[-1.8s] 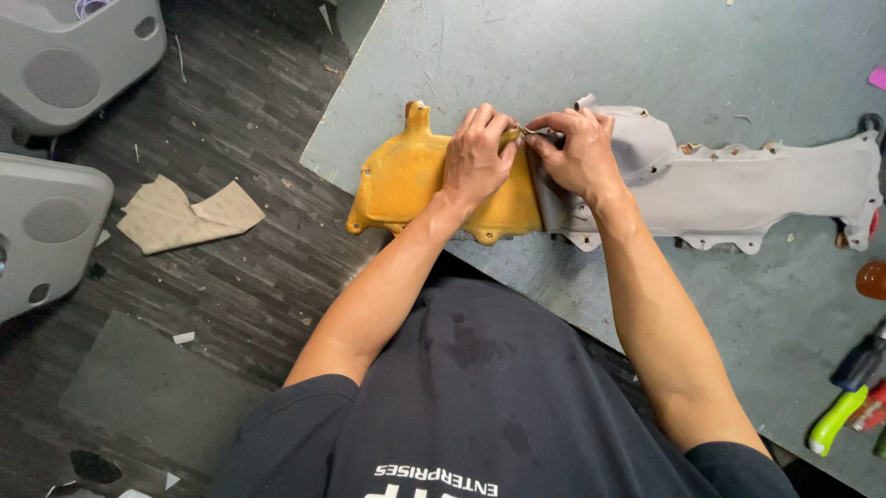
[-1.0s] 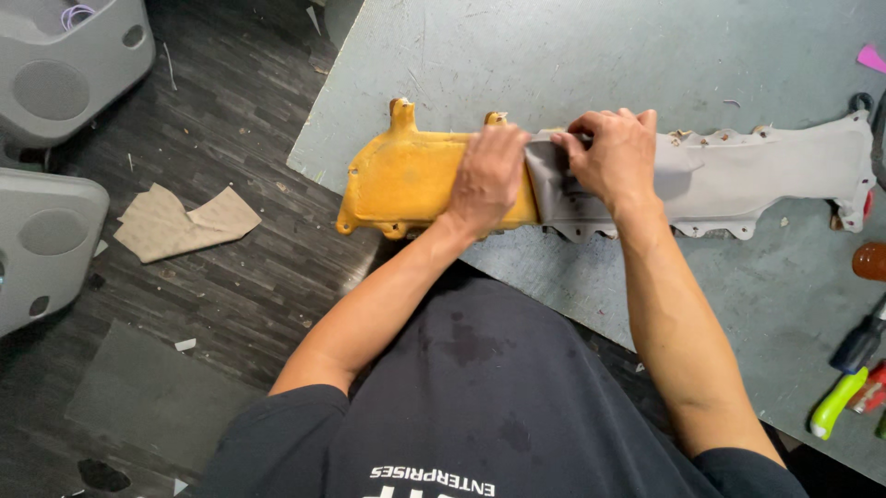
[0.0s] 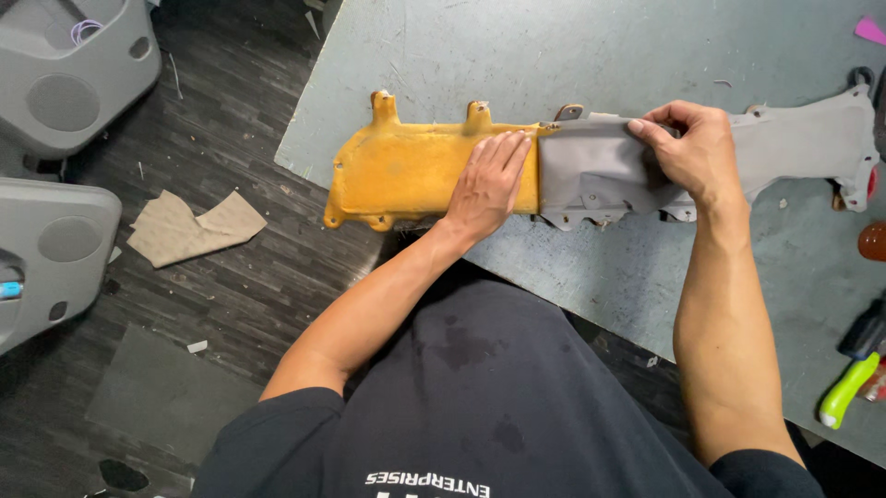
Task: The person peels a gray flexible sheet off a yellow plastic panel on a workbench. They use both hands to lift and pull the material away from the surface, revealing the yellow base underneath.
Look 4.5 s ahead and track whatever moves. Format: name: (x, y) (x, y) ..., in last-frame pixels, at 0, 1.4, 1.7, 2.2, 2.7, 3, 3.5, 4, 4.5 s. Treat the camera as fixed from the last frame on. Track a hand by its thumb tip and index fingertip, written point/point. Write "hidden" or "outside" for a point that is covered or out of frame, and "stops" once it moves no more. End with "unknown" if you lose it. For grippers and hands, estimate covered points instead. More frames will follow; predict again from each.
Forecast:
gray flexible sheet: (734, 159) (705, 168) stops
left hand: (518, 170)/(525, 138) (518, 134)/(528, 126) (545, 147)/(541, 136) (539, 142)/(536, 140) (539, 150)/(536, 145) (538, 145)/(532, 143) stops
right hand: (635, 125)/(645, 122) (568, 143)/(603, 123) (566, 151)/(572, 137) (555, 146)/(563, 142) (556, 142)/(559, 141) (560, 137)/(566, 136) stops

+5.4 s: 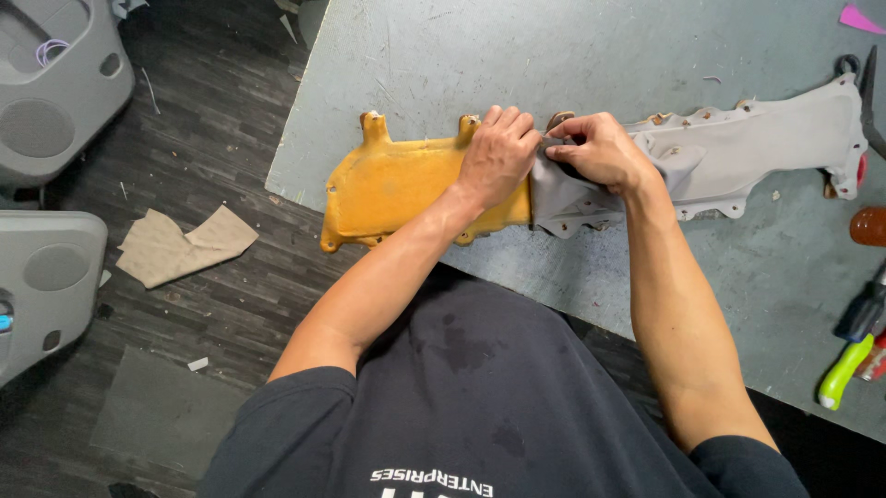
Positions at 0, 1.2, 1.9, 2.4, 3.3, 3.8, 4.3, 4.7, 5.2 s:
left hand: (530, 145)/(529, 146) (532, 143)/(530, 144) (533, 135)/(531, 131) (522, 138)/(519, 133) (532, 142)/(525, 137) (523, 140)/(520, 133) (524, 137)/(517, 136) (515, 137)/(520, 113) (525, 172)/(521, 136)

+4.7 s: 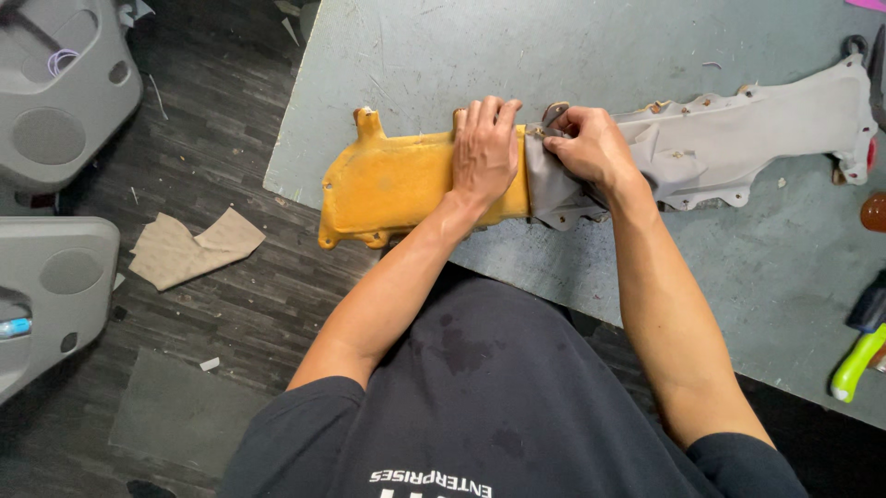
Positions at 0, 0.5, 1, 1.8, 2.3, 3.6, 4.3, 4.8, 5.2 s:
left hand: (512, 130)/(517, 106) (525, 165)/(519, 129) (517, 167)/(514, 129) (518, 164)/(523, 124) (531, 166)/(533, 129) (546, 126)/(543, 121) stops
right hand: (548, 139)/(558, 135) (547, 140)/(556, 137) (564, 139)/(573, 137) (592, 148)/(600, 150) (580, 136)/(591, 133) (561, 131)/(565, 118) stops

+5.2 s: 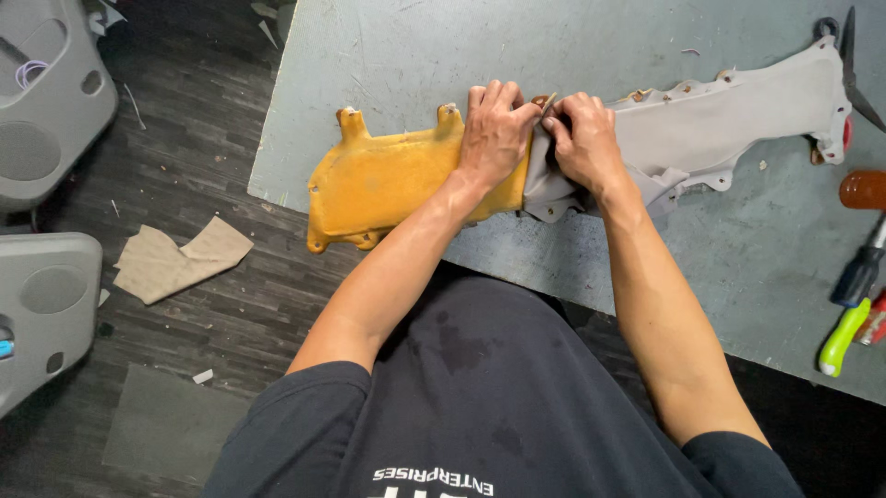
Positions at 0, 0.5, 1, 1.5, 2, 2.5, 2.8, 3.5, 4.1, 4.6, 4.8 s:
gray flexible sheet: (681, 131) (680, 135) (682, 133) (682, 134) (675, 144) (677, 148) (677, 147) (670, 161) (660, 160) stops
left hand: (536, 115)/(537, 116) (537, 121)/(536, 114) (541, 120)/(537, 114) (534, 115)/(532, 109) (520, 199)/(524, 165) (521, 211)/(529, 182) (515, 231)/(527, 197) (510, 245)/(523, 202) (498, 229)/(475, 174) (526, 237)/(531, 187) (523, 233)/(532, 188)
right hand: (549, 122)/(554, 118) (550, 122)/(554, 119) (550, 124)/(555, 117) (544, 132)/(555, 115) (561, 202)/(581, 180) (587, 206)/(601, 196) (570, 221)/(588, 224) (570, 221)/(578, 214) (563, 222)/(565, 224) (560, 216)/(561, 220) (560, 213)/(560, 218)

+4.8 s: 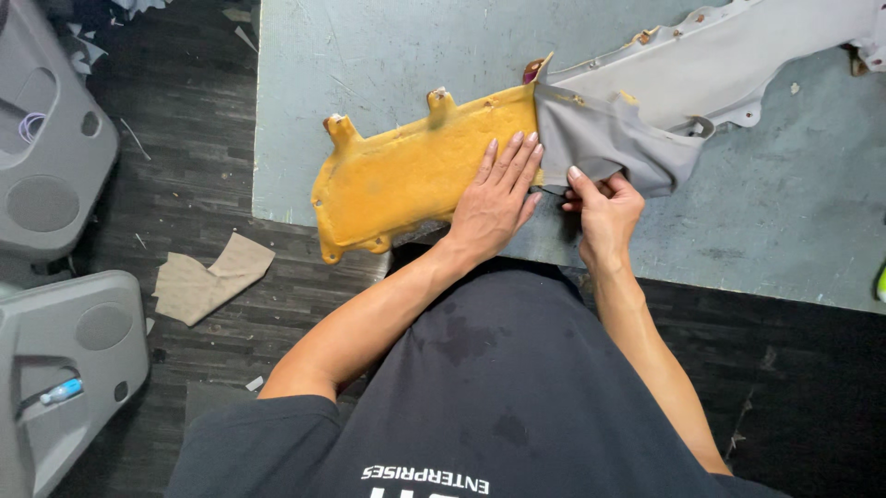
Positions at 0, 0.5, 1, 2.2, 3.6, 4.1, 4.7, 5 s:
gray flexible sheet: (676, 91) (680, 91) (676, 92) (676, 94) (651, 107) (619, 106) (650, 75) (662, 65)
yellow plastic panel: (424, 167) (427, 163) (425, 165) (427, 165) (391, 161) (391, 161) (376, 159) (372, 117)
left hand: (538, 198)/(537, 148) (526, 209)/(540, 171) (525, 213)/(542, 173) (524, 204)/(540, 168) (541, 117)/(522, 66) (381, 165)/(395, 116) (461, 206)/(436, 140) (445, 172)/(418, 123)
right hand: (574, 168)/(576, 174) (583, 167)/(582, 172) (584, 168)/(584, 172) (580, 173)/(581, 173) (544, 220)/(538, 195) (526, 220)/(517, 205) (653, 132)/(650, 98) (658, 121)/(655, 91)

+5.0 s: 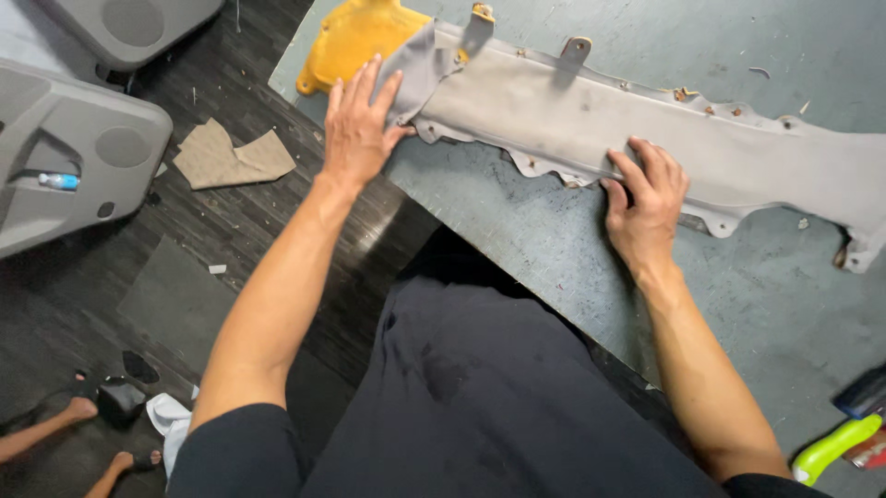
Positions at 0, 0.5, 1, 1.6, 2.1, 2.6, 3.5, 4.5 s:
gray flexible sheet: (630, 131) (638, 132) (575, 143) (530, 149) (586, 141) (605, 130) (587, 131) (595, 134)
left hand: (410, 135)/(401, 74) (352, 124)/(358, 122) (351, 214)/(362, 202) (344, 94)/(325, 42) (424, 65)/(424, 32) (525, 44)/(525, 43) (515, 47)/(525, 33) (517, 38)/(516, 32)
right hand: (608, 182)/(613, 152) (574, 121)/(570, 115) (525, 80)/(524, 95) (518, 80)/(516, 86) (522, 59)/(522, 71) (534, 52)/(535, 59) stops

